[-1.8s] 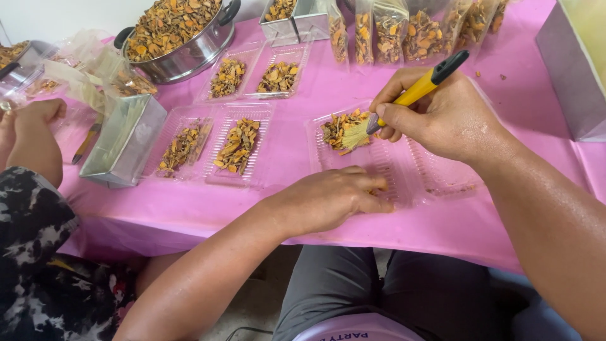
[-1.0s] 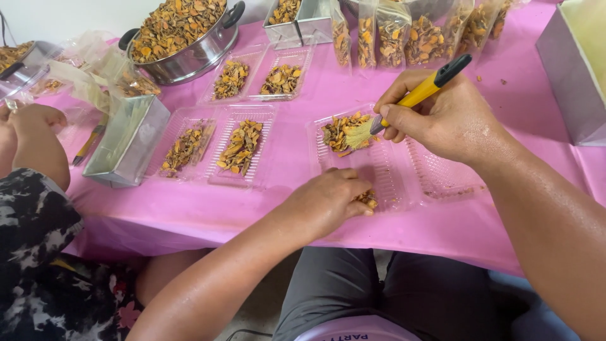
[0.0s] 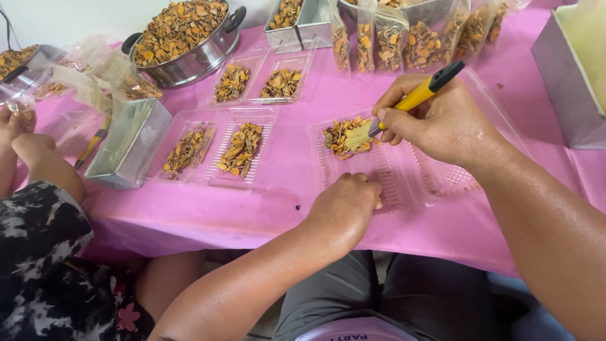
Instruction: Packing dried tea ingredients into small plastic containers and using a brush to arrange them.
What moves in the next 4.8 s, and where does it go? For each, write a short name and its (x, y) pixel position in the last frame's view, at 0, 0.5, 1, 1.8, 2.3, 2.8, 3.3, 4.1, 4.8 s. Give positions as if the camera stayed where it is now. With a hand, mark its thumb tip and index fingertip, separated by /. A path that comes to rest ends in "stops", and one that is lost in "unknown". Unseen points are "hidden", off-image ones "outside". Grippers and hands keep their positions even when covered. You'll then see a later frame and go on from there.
yellow-handled paintbrush: (407, 103) (409, 101) (404, 109) (394, 112) (403, 100) (401, 107) (395, 110) (437, 72) (437, 74)
pinch of dried orange root slices: (373, 201) (362, 192) (344, 165) (330, 154) (336, 156) (337, 159) (336, 155) (352, 126) hidden
left hand: (372, 206)/(369, 212) (364, 195)/(374, 196) (340, 162)/(341, 150) (323, 146)/(322, 138) (331, 148)/(328, 141) (332, 150)/(328, 144) (331, 147)/(328, 141) (337, 124)/(361, 116) (351, 152)/(348, 154)
right hand: (378, 114)/(377, 121) (384, 112)/(382, 119) (377, 116)/(369, 118) (367, 115)/(377, 124) (386, 87)/(390, 92) (386, 97)/(388, 106) (374, 101)/(380, 111) (414, 67)/(414, 78) (414, 71)/(411, 79)

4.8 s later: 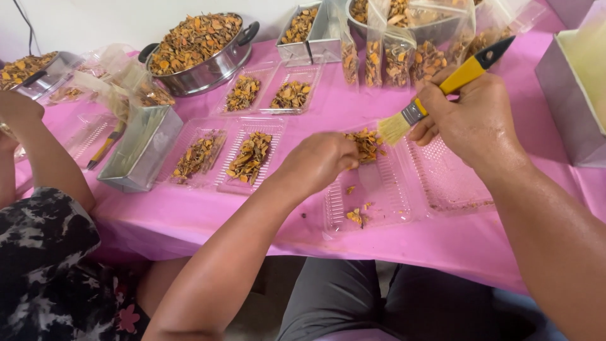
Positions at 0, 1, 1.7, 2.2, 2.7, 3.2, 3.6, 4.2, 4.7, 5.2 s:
yellow-handled paintbrush: (442, 91) (424, 106) (422, 107) (422, 108) (422, 107) (421, 108) (423, 107) (424, 106) (424, 106) (435, 97)
left hand: (357, 163)/(354, 165) (357, 213)/(367, 211) (363, 214)/(358, 216) (343, 207)/(367, 207) (341, 208)/(369, 209) (346, 227)/(374, 228) (342, 222)/(344, 229) (336, 212)/(345, 222) (346, 217)/(341, 216) (358, 193)/(366, 187)
right hand: (421, 87)/(418, 95) (404, 102)/(403, 112) (402, 104)/(401, 116) (402, 106)/(399, 116) (401, 106)/(400, 118) (401, 106)/(401, 117) (403, 106)/(403, 117) (404, 105)/(401, 113) (404, 104)/(400, 116) (410, 91)/(412, 99)

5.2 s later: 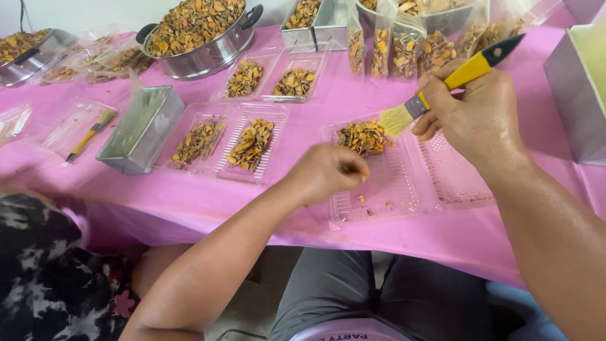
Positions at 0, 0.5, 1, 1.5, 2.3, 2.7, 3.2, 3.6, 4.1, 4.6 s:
yellow-handled paintbrush: (449, 85) (421, 106) (476, 67) (475, 69) (469, 73) (467, 73) (451, 81) (463, 73) (454, 80) (458, 78)
left hand: (363, 183)/(372, 177) (347, 134)/(349, 125) (367, 113)/(375, 105) (358, 120)/(380, 112) (362, 199)/(348, 207) (364, 194)/(360, 199) (361, 108)/(364, 106) (363, 149)/(363, 151) (363, 168)/(357, 182) (366, 176)/(362, 182)
right hand: (424, 78)/(424, 87) (394, 101)/(398, 116) (452, 45)/(448, 68) (445, 52)/(443, 70) (442, 57)/(443, 77) (444, 58)/(443, 78) (425, 71)/(425, 88) (437, 61)/(438, 76) (431, 67)/(434, 86) (433, 66)/(434, 81)

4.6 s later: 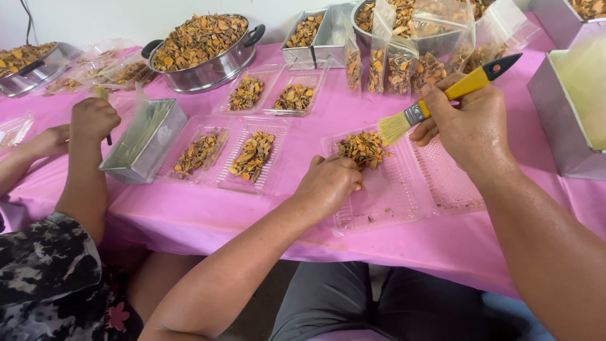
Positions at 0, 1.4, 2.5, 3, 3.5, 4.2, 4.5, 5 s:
yellow-handled paintbrush: (446, 98) (433, 105) (425, 115) (444, 98) (457, 84) (490, 68) (479, 73) (350, 119)
clear plastic clamshell container: (417, 168) (417, 168) (405, 174) (379, 163) (392, 172) (370, 166) (358, 164) (363, 157)
left hand: (362, 188)/(359, 194) (365, 131)/(365, 127) (335, 118)/(347, 116) (324, 136)/(349, 133) (342, 141)/(374, 134) (324, 208)/(352, 187) (342, 214)/(361, 200) (356, 197)/(368, 188)
right hand: (423, 86)/(424, 100) (415, 96)/(416, 104) (418, 114)/(415, 135) (446, 102)/(446, 123) (452, 96)/(452, 95) (487, 65)/(488, 72) (466, 79)/(468, 78) (351, 146)/(343, 132)

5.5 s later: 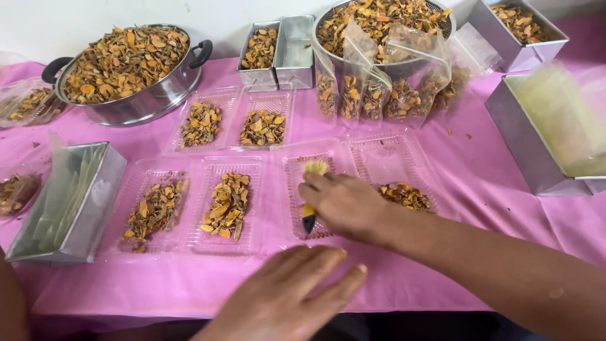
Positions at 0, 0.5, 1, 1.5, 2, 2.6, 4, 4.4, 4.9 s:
yellow-handled paintbrush: (312, 197) (295, 222) stops
small clear zip bag: hidden hidden (573, 107) (393, 72) (361, 112) (334, 147) (360, 146) (346, 149) (335, 152)
left hand: (326, 291)/(357, 272) (318, 189)/(341, 182) (333, 168)/(355, 158) (381, 114)/(368, 68) (348, 123)/(358, 105) (341, 131)/(360, 107) (364, 184)/(361, 95) (348, 174)/(363, 102) (370, 201)/(366, 108)
right hand: (321, 203)/(301, 191) (428, 113)/(419, 126) (595, 90)/(601, 88) (427, 76)/(426, 74) (385, 114)/(382, 95) (367, 144)/(367, 112) (370, 148)/(345, 126) (371, 154)/(377, 162) (351, 166)/(336, 146)

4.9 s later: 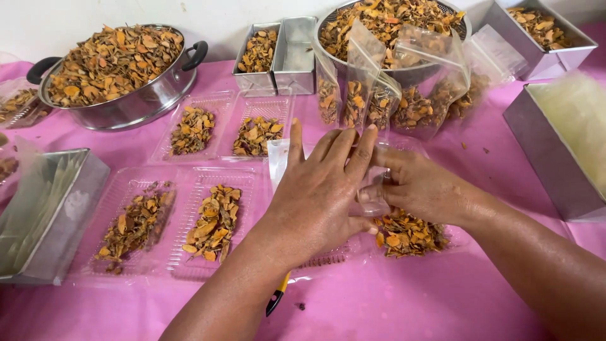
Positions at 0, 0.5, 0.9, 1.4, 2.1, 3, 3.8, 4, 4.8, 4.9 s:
small clear zip bag: (336, 177) (307, 168) (315, 174) (320, 179) (333, 172) (342, 174) (355, 169) (368, 169) (345, 149) (361, 159)
handful of dried orange root slices: hidden (411, 225) (406, 226) (394, 222) (376, 159) (387, 162) (376, 175) (374, 176) (350, 161) (356, 165)
left hand: (376, 233)/(373, 128) (314, 191)/(343, 132) (346, 217)/(354, 139) (356, 218)/(356, 141) (376, 213)/(360, 129) (370, 204)/(364, 135) (404, 212)/(378, 130) (409, 208)/(378, 123) (356, 154)/(341, 80) (378, 183)/(352, 77)
right hand: (354, 196)/(338, 170) (438, 248)/(397, 214) (424, 230)/(390, 213) (402, 229)/(385, 220) (376, 168)/(375, 143) (384, 173)/(391, 151) (392, 165)/(388, 157) (416, 166)/(382, 150) (371, 245)/(363, 124) (347, 238)/(367, 119)

